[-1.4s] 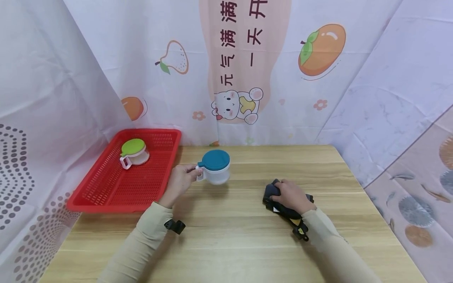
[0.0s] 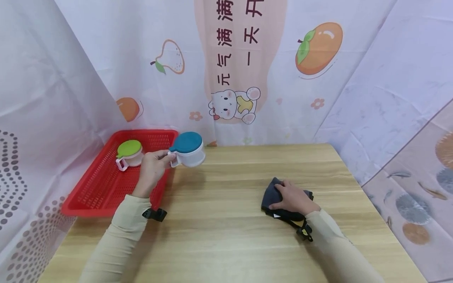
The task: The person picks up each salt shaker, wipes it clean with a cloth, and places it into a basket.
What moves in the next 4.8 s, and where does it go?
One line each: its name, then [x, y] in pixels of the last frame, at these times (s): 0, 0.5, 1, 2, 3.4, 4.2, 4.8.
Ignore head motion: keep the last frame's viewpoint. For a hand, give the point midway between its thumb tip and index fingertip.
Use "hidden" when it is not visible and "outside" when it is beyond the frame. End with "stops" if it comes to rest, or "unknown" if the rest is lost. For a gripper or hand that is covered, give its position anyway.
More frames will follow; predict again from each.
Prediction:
white salt shaker with blue lid: [189, 149] [184, 146] [175, 141] [159, 136] [153, 143] [154, 146] [154, 147]
left hand: [170, 153] [164, 150] [156, 146] [140, 142] [137, 146] [139, 151] [141, 153]

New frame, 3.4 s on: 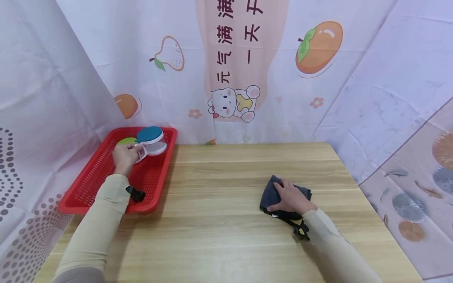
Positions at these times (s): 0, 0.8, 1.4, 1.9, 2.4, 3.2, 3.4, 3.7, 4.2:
white salt shaker with blue lid: [151, 141] [152, 145] [152, 146] [154, 147] [155, 147] [155, 148] stops
left hand: [135, 144] [137, 149] [139, 151] [140, 152] [142, 150] [143, 158] [142, 158] [140, 157] [141, 153]

